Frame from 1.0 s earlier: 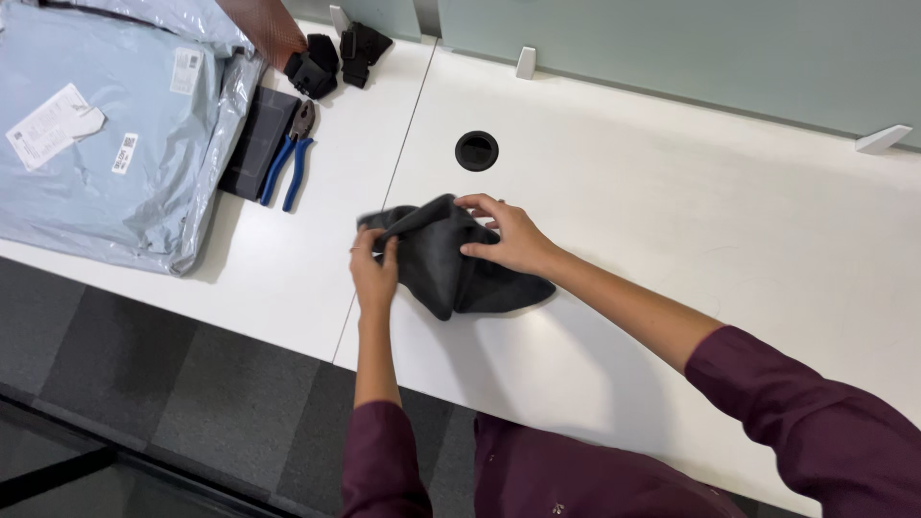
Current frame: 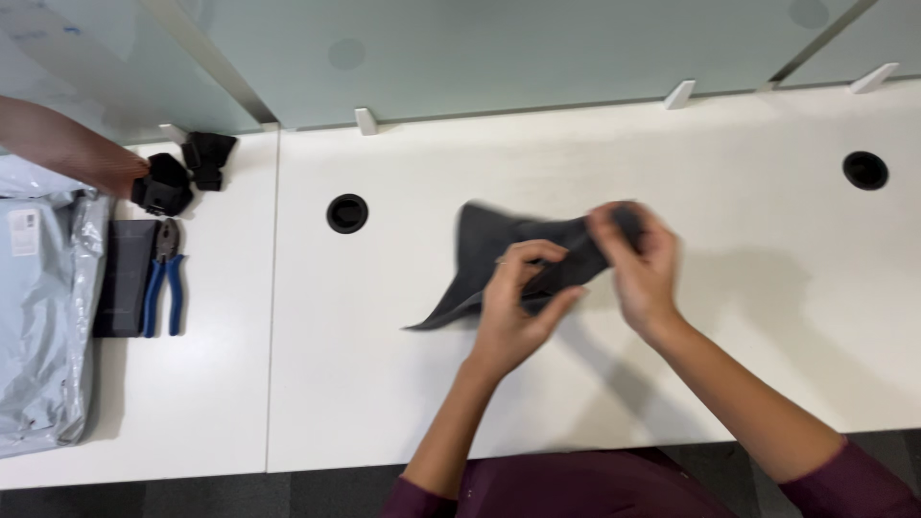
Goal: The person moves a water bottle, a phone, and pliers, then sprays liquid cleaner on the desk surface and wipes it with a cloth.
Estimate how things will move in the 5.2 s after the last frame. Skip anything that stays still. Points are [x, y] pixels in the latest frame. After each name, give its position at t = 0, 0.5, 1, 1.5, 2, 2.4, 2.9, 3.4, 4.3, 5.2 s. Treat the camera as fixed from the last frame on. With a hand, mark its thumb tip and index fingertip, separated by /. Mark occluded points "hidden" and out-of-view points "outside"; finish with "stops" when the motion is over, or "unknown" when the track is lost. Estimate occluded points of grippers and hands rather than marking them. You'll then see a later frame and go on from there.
dark grey cloth: [515, 262] [884, 270] [648, 251] [623, 241] [627, 199] [554, 189] [551, 203] [603, 202] [659, 209] [699, 191]
left hand: [579, 291]/[555, 256] [841, 275]/[815, 270] [519, 239]/[496, 230] [329, 180]/[308, 176] [340, 172]/[316, 170] [340, 171]/[317, 169] [330, 172]/[309, 168] [330, 169]/[308, 167] [333, 170]/[305, 168] [425, 178]/[395, 166]
right hand: [599, 218]/[595, 221] outside [580, 197]/[588, 168] [535, 186]/[540, 151] [536, 115]/[554, 91] [421, 181]/[427, 146] [431, 158]/[434, 124] [572, 110]/[597, 90] [654, 127]/[661, 104] [723, 94]/[754, 74]

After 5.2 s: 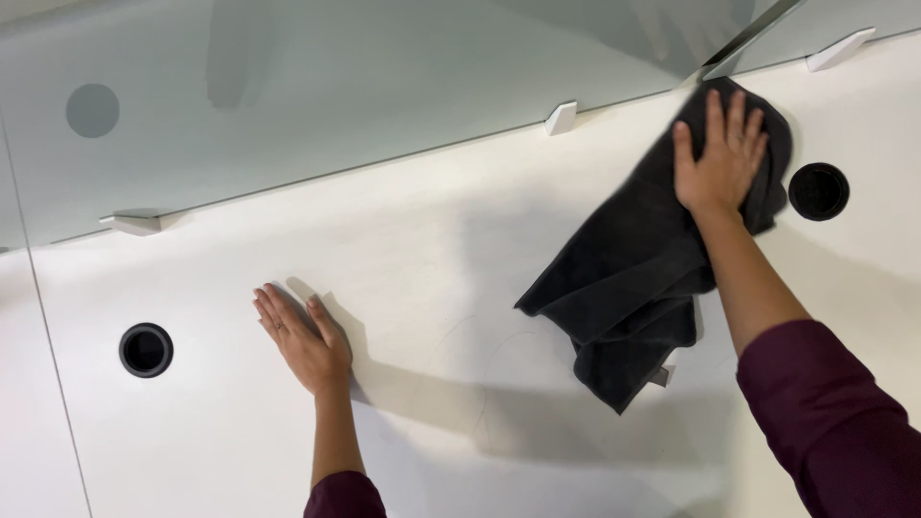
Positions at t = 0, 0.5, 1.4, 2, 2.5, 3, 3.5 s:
dark grey cloth: [659, 248] [649, 277] [470, 373] [466, 397] [491, 377] [483, 411] [489, 415]
left hand: [311, 300]/[267, 287] [310, 302]/[263, 287] [335, 301]/[294, 287] [414, 367]/[408, 346] [453, 459]/[427, 457] [382, 501]/outside outside/[399, 497]
right hand: [681, 125]/[717, 92] [627, 191]/[666, 161] [380, 353]/[378, 310] [519, 382]/[525, 367] [565, 471]/[570, 437] [582, 497]/[582, 473] outside/[602, 517]

